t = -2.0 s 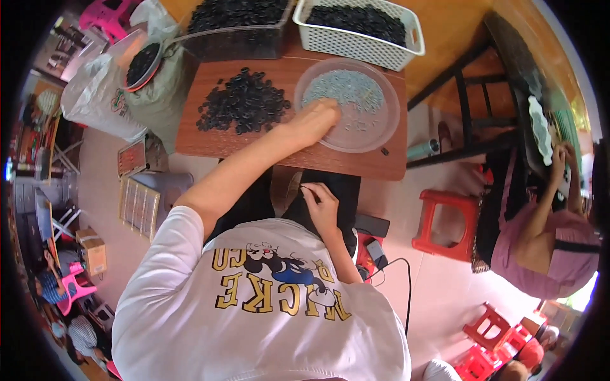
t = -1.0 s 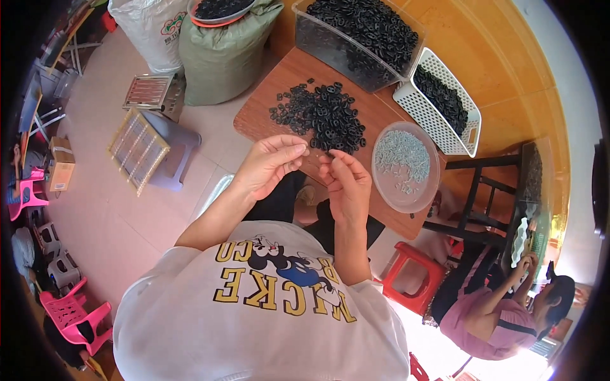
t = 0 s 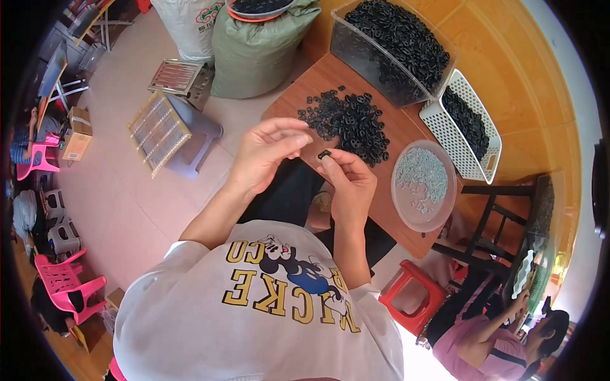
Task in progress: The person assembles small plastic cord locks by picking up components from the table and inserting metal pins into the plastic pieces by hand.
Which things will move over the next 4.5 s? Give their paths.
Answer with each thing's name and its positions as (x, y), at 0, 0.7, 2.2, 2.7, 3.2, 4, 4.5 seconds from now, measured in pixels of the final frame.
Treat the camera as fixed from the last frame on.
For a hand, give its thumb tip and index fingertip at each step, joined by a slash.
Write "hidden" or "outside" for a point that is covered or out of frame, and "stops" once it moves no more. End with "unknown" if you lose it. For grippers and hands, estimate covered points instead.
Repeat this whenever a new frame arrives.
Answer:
small black plastic cord lock insert: (324, 154) (329, 160) (320, 162) (319, 167) (318, 167) (350, 182) (344, 183)
small metal pin: (330, 158) (324, 159) (316, 164) hidden hidden (343, 180) hidden
left hand: (297, 137)/(300, 122) (317, 157)/(319, 143) (310, 159)/(314, 147) (309, 162)/(313, 145) (308, 163)/(313, 146) (338, 174)/(343, 158) (336, 177)/(342, 162)
right hand: (328, 159)/(329, 151) (331, 166)/(333, 158) (322, 166)/(323, 162) (322, 171)/(323, 167) (320, 172)/(321, 167) (351, 188)/(353, 183) (346, 189)/(347, 183)

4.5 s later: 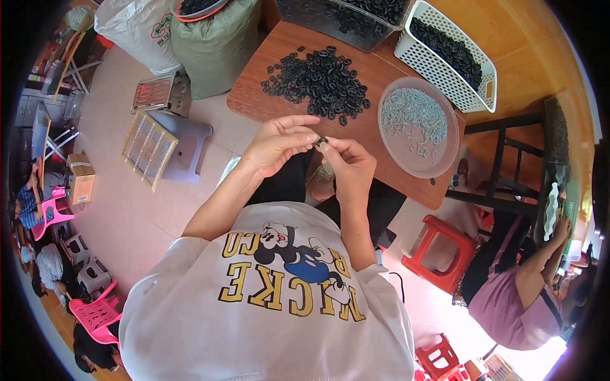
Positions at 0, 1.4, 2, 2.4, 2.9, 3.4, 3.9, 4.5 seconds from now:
small black plastic cord lock insert: (321, 141) (311, 140) (359, 145) (364, 146) (344, 140) (313, 149) (313, 147) (318, 139)
small metal pin: hidden hidden (356, 141) (362, 142) (340, 137) (308, 146) hidden hidden
black oval cord lock shell: hidden hidden hidden (343, 126) (333, 130) (305, 137) (307, 132) (319, 131)
left hand: (310, 136)/(315, 120) (302, 139)/(307, 119) (332, 121)/(336, 114) (341, 129)/(345, 121) (325, 131)/(334, 123) (295, 136)/(309, 128) (297, 137)/(303, 126) (310, 137)/(313, 128)
right hand: (325, 146)/(325, 140) (312, 145)/(312, 143) (360, 150)/(364, 143) (367, 151)/(369, 142) (350, 143)/(347, 135) (316, 153)/(316, 146) (318, 148)/(318, 144) (324, 139)/(325, 131)

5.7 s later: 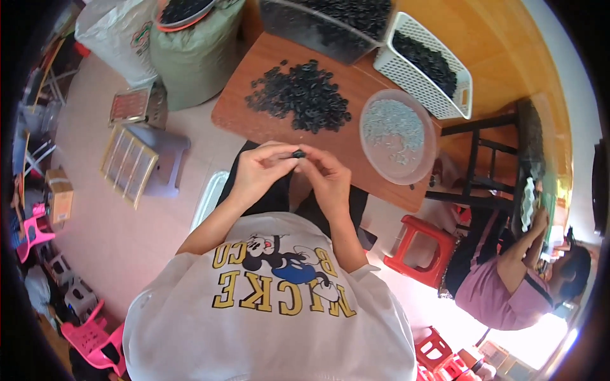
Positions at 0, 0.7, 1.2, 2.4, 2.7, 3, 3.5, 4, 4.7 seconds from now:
left hand: (292, 161)/(297, 147) (272, 170)/(277, 170) (260, 176)/(261, 182) (388, 138)/(389, 135) (370, 135)/(370, 132) (373, 136)/(373, 133) (378, 133)/(375, 134) (387, 127)/(388, 126) (391, 128)/(392, 126)
right hand: (301, 162)/(301, 147) (314, 104)/(313, 98) (285, 118)/(286, 113) (325, 202)/(320, 197) stops

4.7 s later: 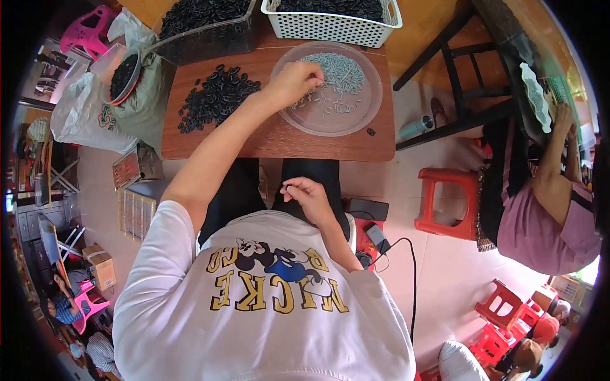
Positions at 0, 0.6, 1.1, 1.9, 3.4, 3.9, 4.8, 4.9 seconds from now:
small black plastic cord lock insert: (286, 188) (253, 136) (225, 144) (232, 147) (236, 148) (224, 142) stops
small metal pin: hidden (238, 128) (223, 144) (230, 149) (229, 148) (221, 141) stops
left hand: (316, 84)/(318, 81) (228, 132)/(234, 126) (213, 147)/(217, 139) (221, 152)/(225, 139) (218, 136)/(217, 132) (208, 144)/(214, 133) (210, 149)/(214, 134) (205, 147)/(211, 131)
right hand: (289, 189)/(284, 186) (255, 141)/(251, 131) (228, 149)/(229, 141) (233, 153)/(234, 148) (238, 150)/(238, 147) (227, 141)/(228, 137) stops

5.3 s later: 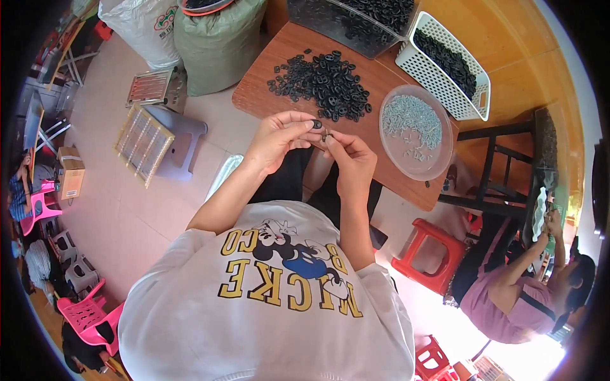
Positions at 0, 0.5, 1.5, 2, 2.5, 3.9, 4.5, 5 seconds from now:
small black plastic cord lock insert: (326, 137) (320, 138) (319, 139) (321, 144) (321, 148) hidden hidden hidden
black oval cord lock shell: (317, 124) (322, 129) (321, 134) (322, 139) (322, 145) hidden hidden hidden
left hand: (308, 122)/(314, 118) (314, 129)/(317, 124) (313, 144)/(318, 129) (312, 151)/(317, 134) (311, 153)/(317, 139) (297, 171)/(302, 168) (298, 178)/(303, 174) (309, 152)/(316, 151)
right hand: (330, 139)/(330, 133) (325, 143)/(324, 138) (325, 143)/(326, 128) (324, 149)/(327, 132) (324, 154)/(326, 138) (415, 158)/(416, 152) (407, 156)/(409, 152) (319, 158)/(320, 150)

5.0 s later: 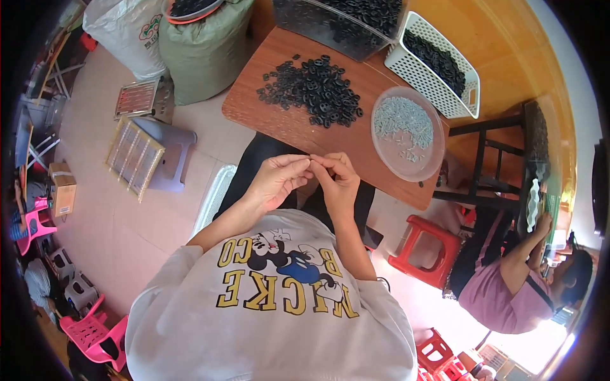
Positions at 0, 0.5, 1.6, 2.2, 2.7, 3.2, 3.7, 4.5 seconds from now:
small metal pin: (310, 158) (288, 152) hidden (277, 141) (281, 143) (283, 148) hidden hidden
small black plastic cord lock insert: hidden hidden (309, 119) (290, 134) (285, 143) (286, 147) (286, 148) (292, 149)
left hand: (302, 161)/(309, 159) (277, 152)/(284, 153) (265, 154)/(268, 151) (263, 139)/(263, 130) (269, 142)/(269, 130) (273, 146)/(272, 134) (277, 149)/(275, 136) (283, 152)/(281, 133)
right hand: (312, 166)/(312, 158) (299, 152)/(298, 142) (312, 123)/(314, 115) (293, 139)/(289, 130) (291, 148)/(290, 135) (291, 151)/(291, 145) (290, 154)/(291, 148) (293, 155)/(295, 151)

